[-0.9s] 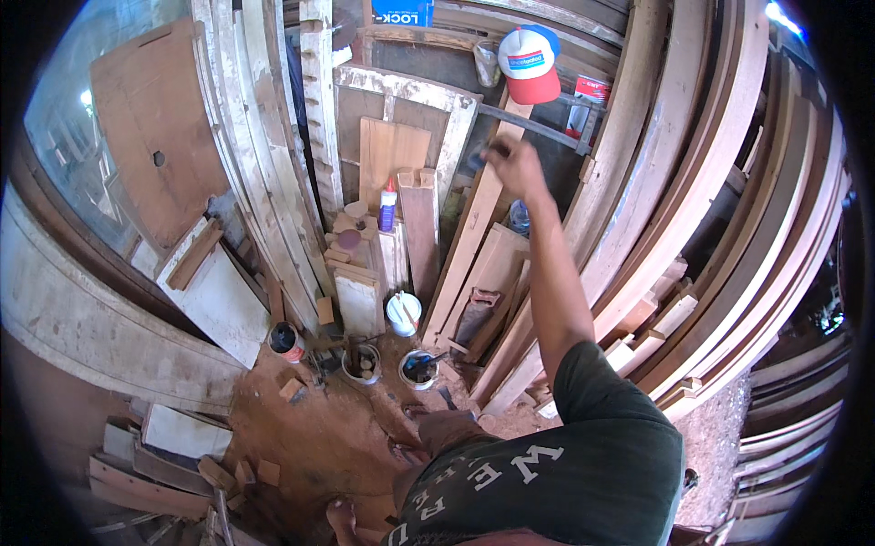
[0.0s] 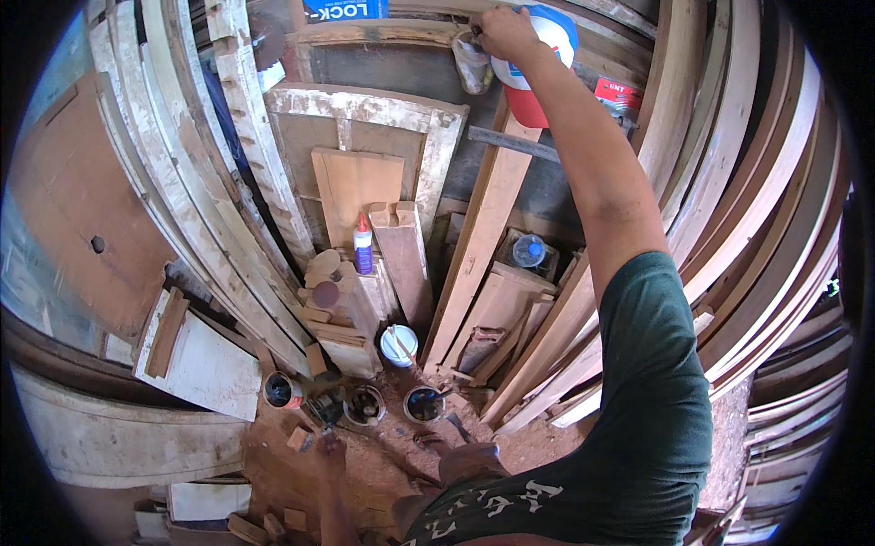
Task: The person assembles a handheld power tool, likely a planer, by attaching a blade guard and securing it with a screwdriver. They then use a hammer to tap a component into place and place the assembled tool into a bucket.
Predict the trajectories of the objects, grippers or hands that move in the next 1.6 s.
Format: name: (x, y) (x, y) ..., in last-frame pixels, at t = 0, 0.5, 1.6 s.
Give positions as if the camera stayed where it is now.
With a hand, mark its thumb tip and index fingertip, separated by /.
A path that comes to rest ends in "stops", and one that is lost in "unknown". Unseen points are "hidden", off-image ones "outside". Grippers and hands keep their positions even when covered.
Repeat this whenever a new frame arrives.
left hand: (341, 444)/(336, 440) (393, 491)/(383, 487) (397, 517)/(391, 515)
right hand: (481, 36)/(478, 28) (473, 41)/(473, 32) (475, 452)/(476, 445)

